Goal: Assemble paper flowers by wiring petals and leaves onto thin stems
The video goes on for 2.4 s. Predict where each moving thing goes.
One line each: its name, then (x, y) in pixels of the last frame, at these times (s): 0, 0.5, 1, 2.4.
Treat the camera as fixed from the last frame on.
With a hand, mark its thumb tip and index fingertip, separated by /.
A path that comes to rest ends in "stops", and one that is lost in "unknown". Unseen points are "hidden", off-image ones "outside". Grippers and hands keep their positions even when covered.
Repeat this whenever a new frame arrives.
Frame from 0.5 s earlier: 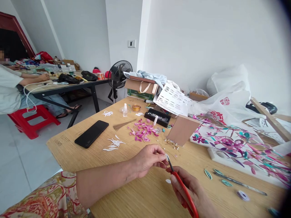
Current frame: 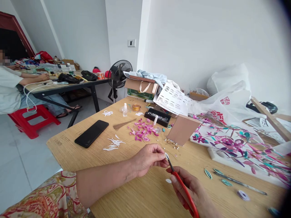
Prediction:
right hand: (169, 172)/(163, 172) (170, 173)/(164, 175) (168, 173)/(166, 178) (169, 173)/(166, 178)

